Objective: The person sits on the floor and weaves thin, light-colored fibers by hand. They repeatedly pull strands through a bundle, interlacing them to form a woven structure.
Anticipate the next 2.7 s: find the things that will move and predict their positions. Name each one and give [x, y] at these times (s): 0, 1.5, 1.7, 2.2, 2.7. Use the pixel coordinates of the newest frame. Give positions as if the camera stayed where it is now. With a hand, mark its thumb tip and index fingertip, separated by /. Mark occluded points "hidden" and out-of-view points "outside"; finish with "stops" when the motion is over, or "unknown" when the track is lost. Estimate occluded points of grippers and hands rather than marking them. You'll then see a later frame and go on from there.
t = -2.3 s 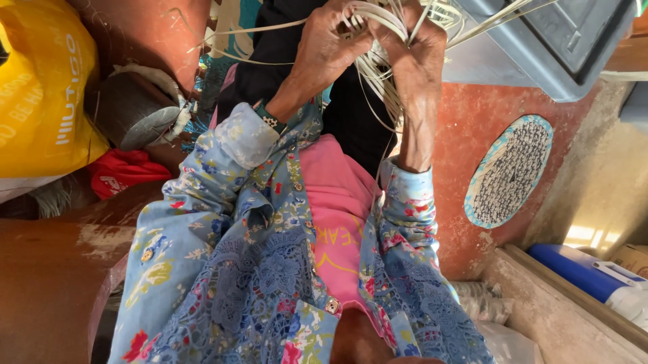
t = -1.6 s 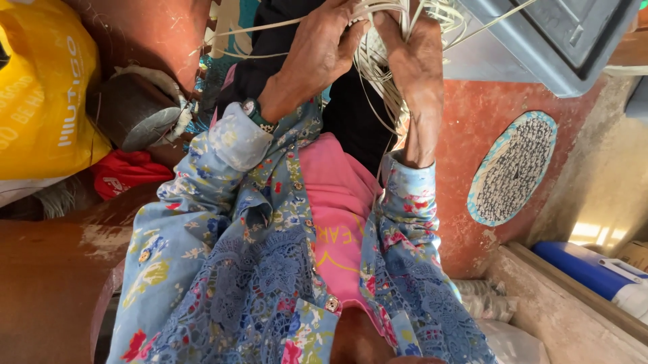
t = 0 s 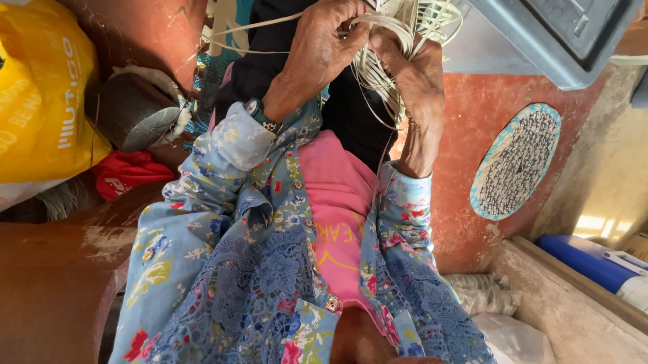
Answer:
left hand: [368, 21]/[358, 30] [362, 23]/[338, 38] [363, 22]/[332, 37] [355, 17]/[336, 34] [356, 21]/[335, 38]
right hand: [371, 37]/[372, 52] [369, 6]/outside [390, 19]/[407, 37] [388, 50]/[382, 27] [379, 35]/[374, 25]

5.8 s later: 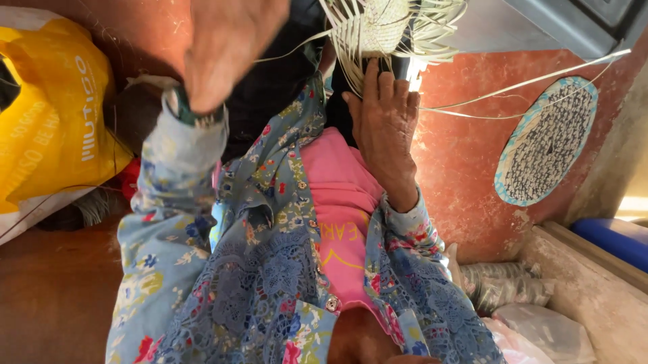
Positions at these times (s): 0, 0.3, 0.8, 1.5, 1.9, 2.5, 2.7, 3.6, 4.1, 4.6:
right hand: [347, 92]/[374, 62] [350, 92]/[376, 64] [352, 82]/[367, 48] [355, 78]/[366, 44] [356, 78]/[367, 44] [355, 78]/[365, 44] [353, 80]/[370, 43] [358, 18]/[374, 25] [352, 21]/[366, 14] outside/[382, 11]

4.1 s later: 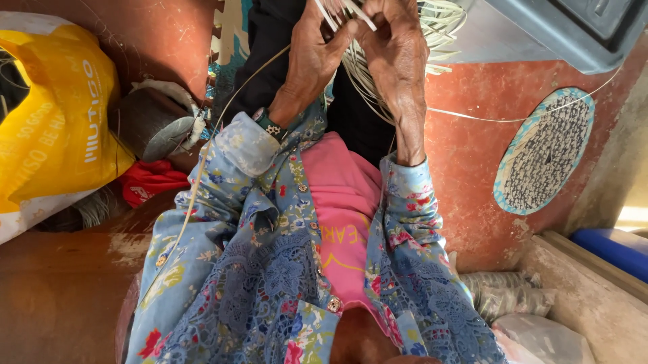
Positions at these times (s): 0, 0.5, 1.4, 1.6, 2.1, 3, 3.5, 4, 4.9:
left hand: [356, 29]/outside [365, 8]/[345, 24] [364, 20]/outside [363, 23]/outside [356, 38]/[358, 20] [358, 26]/[362, 17] [356, 29]/[362, 5] [361, 25]/outside [369, 21]/[375, 1]
right hand: [355, 26]/[369, 19] outside/[385, 15] [478, 19]/[456, 28] [475, 23]/[465, 27] [440, 22]/[440, 24] [396, 10]/[392, 4] [377, 2]/[375, 2] [403, 21]/[390, 36] [486, 10]/[468, 15]

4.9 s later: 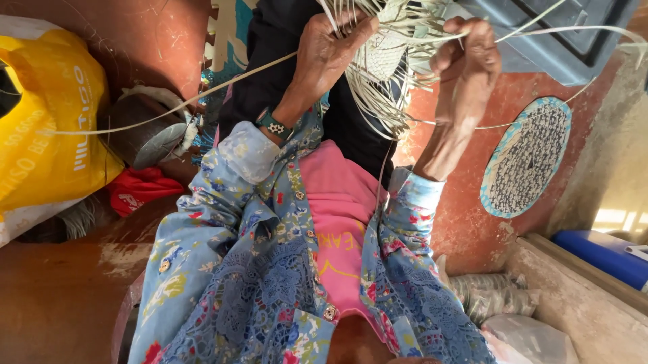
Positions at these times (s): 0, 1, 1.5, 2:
left hand: [369, 37]/[374, 19] [366, 38]/[369, 26] [368, 40]/[369, 20] [370, 43]/[379, 36]
right hand: [477, 30]/[461, 34] [473, 34]/[470, 23] [455, 44]/[479, 13] [422, 53]/[412, 50]

